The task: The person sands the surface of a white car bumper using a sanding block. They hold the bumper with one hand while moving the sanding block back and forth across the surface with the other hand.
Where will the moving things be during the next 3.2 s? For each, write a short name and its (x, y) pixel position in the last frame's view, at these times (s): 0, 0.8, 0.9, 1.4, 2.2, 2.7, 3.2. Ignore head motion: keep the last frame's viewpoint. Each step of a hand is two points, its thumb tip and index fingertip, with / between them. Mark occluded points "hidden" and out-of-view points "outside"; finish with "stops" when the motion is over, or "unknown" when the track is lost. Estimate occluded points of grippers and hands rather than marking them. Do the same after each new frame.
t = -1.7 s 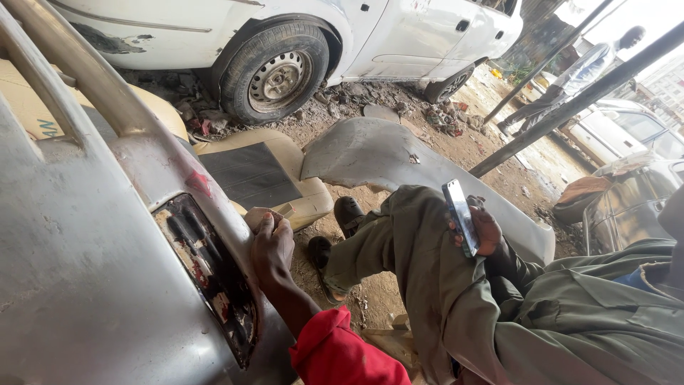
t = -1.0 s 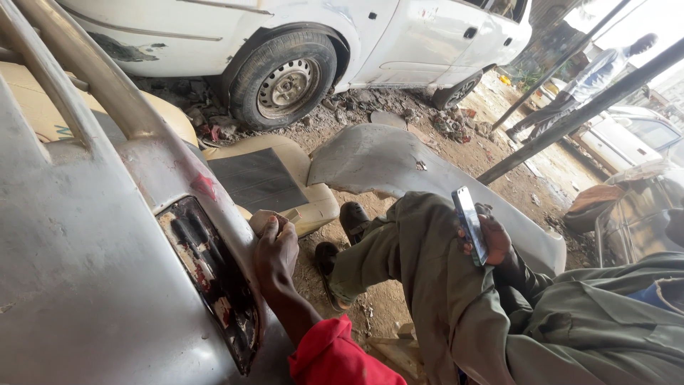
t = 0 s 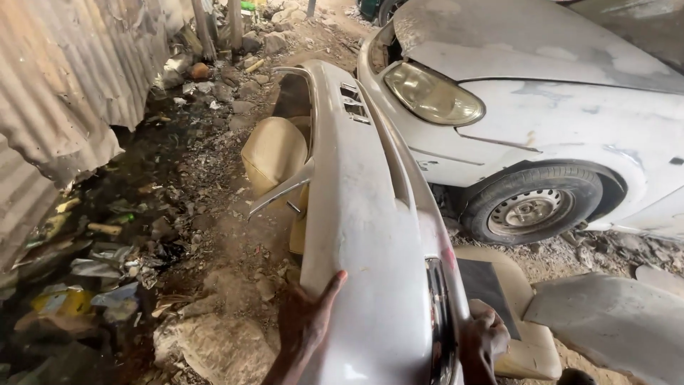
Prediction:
white car bumper: (369, 209) (373, 218) (373, 213) (377, 208) (388, 219) (384, 217) (375, 221)
small reddish sanding block: (480, 309) (468, 313) (469, 311) (485, 301) (424, 312) (401, 312) (396, 313)
left hand: (341, 275)/(306, 278) (326, 271)/(321, 272) (319, 271)/(321, 306) (306, 290)/(325, 322) (322, 299)/(328, 319) (321, 301)/(337, 350) outside/(349, 366)
right hand: (493, 313)/(474, 314) (481, 315)/(462, 322) (481, 313)/(461, 318) (501, 303)/(479, 311) (421, 322)/(416, 311) (384, 332)/(403, 301) (384, 332)/(399, 301)

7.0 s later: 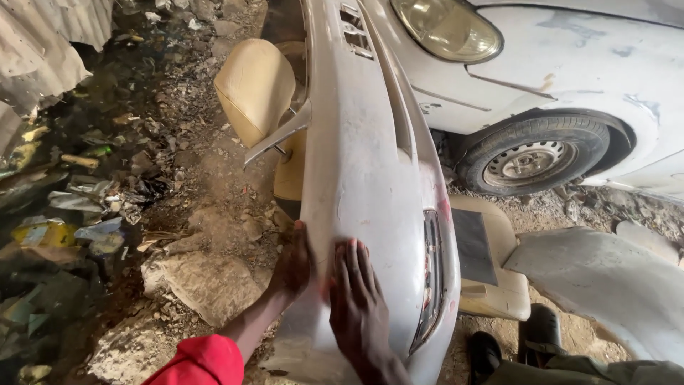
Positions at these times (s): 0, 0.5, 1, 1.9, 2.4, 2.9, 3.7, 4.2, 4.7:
small reddish sanding block: (347, 251) (345, 242) (344, 245) (338, 237) (340, 228) (347, 230) (359, 198) (353, 212) (355, 228)
left hand: (294, 225)/(310, 228) (302, 246)/(307, 229) (303, 239)/(308, 228) (299, 224)/(332, 228) (300, 225)/(328, 224) (301, 224)/(327, 224) (301, 225)/(312, 218) (307, 225)/(312, 222) (327, 201)/(327, 221)
right hand: (342, 282)/(339, 247) (338, 275)/(336, 241) (332, 276)/(335, 242) (320, 264)/(332, 230) (325, 258)/(336, 221) (321, 255)/(342, 221) (332, 223)/(350, 194) (333, 238)/(347, 208) (332, 256)/(345, 228)

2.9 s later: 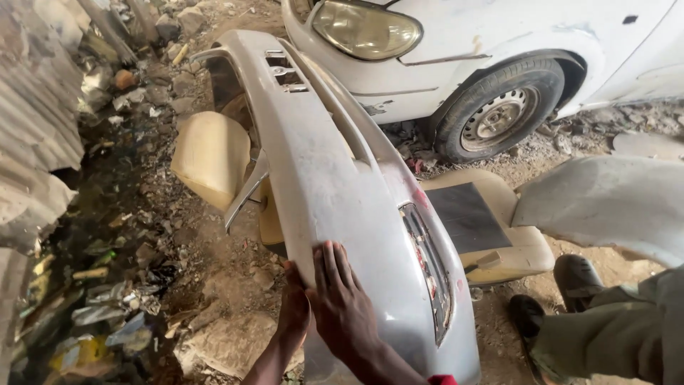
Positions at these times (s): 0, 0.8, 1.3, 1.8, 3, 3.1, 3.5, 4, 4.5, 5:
small reddish sanding block: (327, 253) (330, 220) (328, 235) (336, 249) (330, 238) stops
left hand: (288, 262)/(316, 252) (290, 262)/(302, 251) (296, 260)/(304, 255) (297, 235)/(312, 250) (289, 259)/(310, 250) stops
right hand: (312, 284)/(318, 248) (314, 252)/(320, 220) (319, 265)/(320, 233) (325, 281)/(327, 252) (317, 273)/(320, 238) stops

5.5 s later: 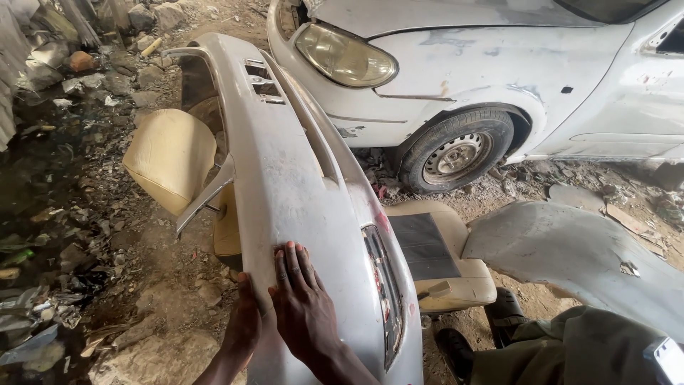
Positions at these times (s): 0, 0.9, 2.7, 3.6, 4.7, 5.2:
small reddish sanding block: (290, 256) (296, 268) (283, 231) (290, 233) (287, 205) (295, 263)
left hand: (242, 273)/(275, 276) (242, 273)/(273, 266) (238, 276)/(257, 266) (242, 275)/(266, 274) (244, 267)/(254, 274) (243, 271)/(263, 287)
right hand: (275, 288)/(280, 251) (280, 305)/(282, 268) (265, 261)/(270, 230) (271, 262)/(275, 230) (266, 229)/(275, 205) (284, 293)/(283, 259)

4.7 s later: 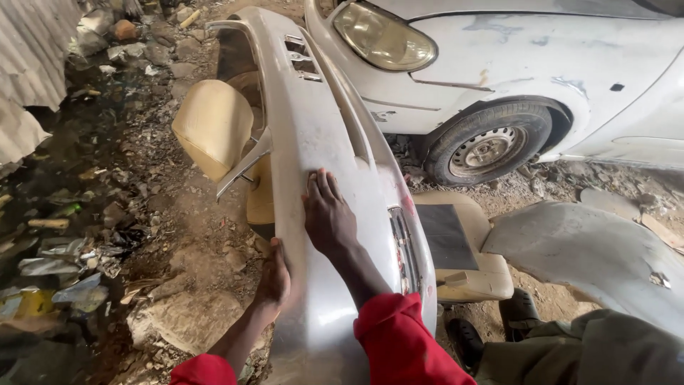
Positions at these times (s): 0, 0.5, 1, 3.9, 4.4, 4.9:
small reddish sanding block: (321, 181) (325, 236) (330, 258) (323, 207) (327, 219) (327, 219)
left hand: (279, 234)/(285, 244) (277, 239)/(294, 256) (283, 228)/(294, 244) (275, 238)/(294, 241) (273, 239)/(291, 243) (267, 235)/(278, 254)
right hand: (303, 200)/(312, 179) (316, 261)/(318, 229) (313, 282)/(322, 254) (306, 233)/(325, 198) (401, 259)/(432, 248) (411, 288)/(418, 262)

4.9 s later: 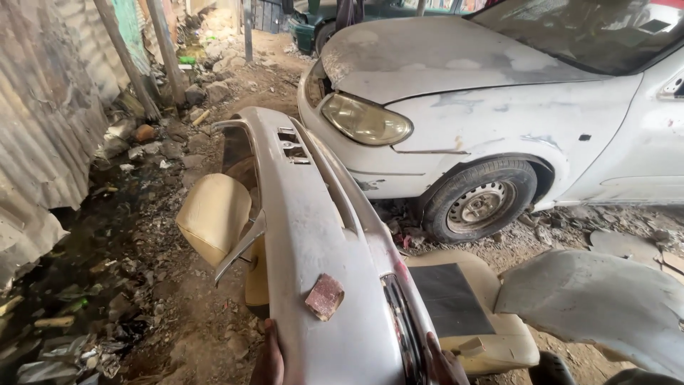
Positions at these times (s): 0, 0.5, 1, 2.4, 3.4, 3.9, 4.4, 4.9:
small reddish sanding block: (324, 296) (324, 296) (324, 300) (329, 306) (320, 286) (315, 286) (309, 279) (308, 284)
left hand: (268, 319)/(281, 338) (282, 338)/(276, 324) (336, 349)/(345, 316) (357, 365)/(343, 307) (356, 338)/(331, 288) (358, 338)/(324, 289) (355, 327)/(315, 281) (356, 334)/(310, 287)
right hand: (427, 366)/(429, 336) (428, 354)/(425, 334) (436, 366)/(426, 330) (431, 318)/(438, 353) (426, 318)/(445, 353) unknown

